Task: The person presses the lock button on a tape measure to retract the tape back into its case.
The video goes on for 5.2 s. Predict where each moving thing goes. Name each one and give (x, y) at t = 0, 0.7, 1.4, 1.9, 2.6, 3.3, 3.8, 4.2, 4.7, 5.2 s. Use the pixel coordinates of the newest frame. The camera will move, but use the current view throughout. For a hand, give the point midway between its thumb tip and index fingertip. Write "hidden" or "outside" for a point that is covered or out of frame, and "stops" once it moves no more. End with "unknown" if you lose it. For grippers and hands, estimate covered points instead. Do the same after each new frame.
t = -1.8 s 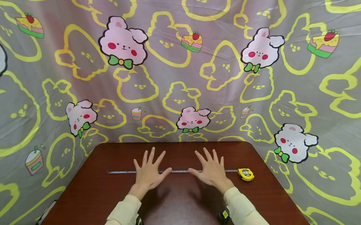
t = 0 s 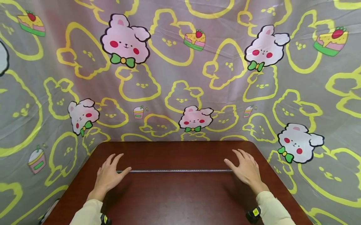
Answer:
yellow tape measure: (248, 173) (248, 173) (248, 173) (248, 172) (248, 172) (249, 170) (255, 162) (258, 158) (259, 156) (259, 154)
left hand: (127, 161) (116, 164) (113, 167) (113, 171) (111, 172) (108, 167) (105, 163) (104, 159) (103, 156) (101, 155)
right hand: (229, 156) (239, 159) (247, 167) (247, 170) (245, 171) (246, 169) (251, 161) (255, 157) (254, 154) (257, 154)

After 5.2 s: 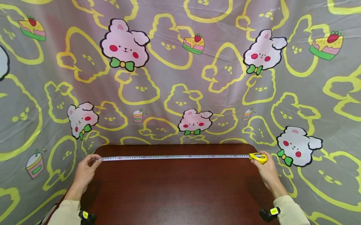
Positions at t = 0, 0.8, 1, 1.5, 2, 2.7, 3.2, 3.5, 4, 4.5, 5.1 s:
yellow tape measure: (258, 157) (255, 158) (253, 159) (251, 159) (248, 160) (244, 160) (240, 160) (239, 161) (236, 161) (232, 162) (229, 162)
left hand: (100, 158) (103, 158) (104, 158) (109, 159) (110, 159) (115, 160) (118, 160) (119, 160) (122, 160) (125, 160) (129, 160)
right hand: (256, 157) (253, 156) (251, 157) (248, 157) (246, 158) (241, 158) (237, 158) (235, 159) (231, 161) (228, 161) (224, 162)

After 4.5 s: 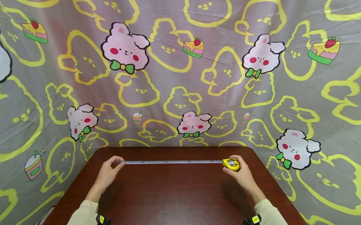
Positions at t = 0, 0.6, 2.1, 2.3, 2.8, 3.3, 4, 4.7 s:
yellow tape measure: (231, 164) (228, 165) (217, 166) (216, 166) (213, 167) (211, 168) (208, 168) (204, 169)
left hand: (124, 162) (128, 162) (138, 164) (138, 164) (141, 165) (143, 166) (148, 166) (153, 168)
right hand: (227, 163) (223, 164) (211, 166) (210, 167) (208, 168) (205, 168) (202, 169) (198, 170)

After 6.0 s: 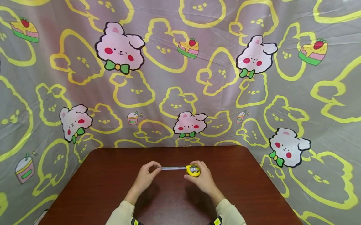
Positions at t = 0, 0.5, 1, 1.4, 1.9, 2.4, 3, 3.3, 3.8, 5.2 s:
yellow tape measure: (193, 170) (191, 171) (188, 171) (186, 171) (184, 170) (183, 171) (182, 172) (182, 171) (185, 170) (184, 182)
left hand: (161, 169) (164, 170) (167, 170) (169, 169) (172, 168) (175, 168) (176, 168) (174, 167) (170, 167) (166, 169)
right hand: (187, 171) (185, 172) (182, 172) (179, 172) (178, 172) (176, 172) (175, 172) (176, 171) (179, 171) (178, 182)

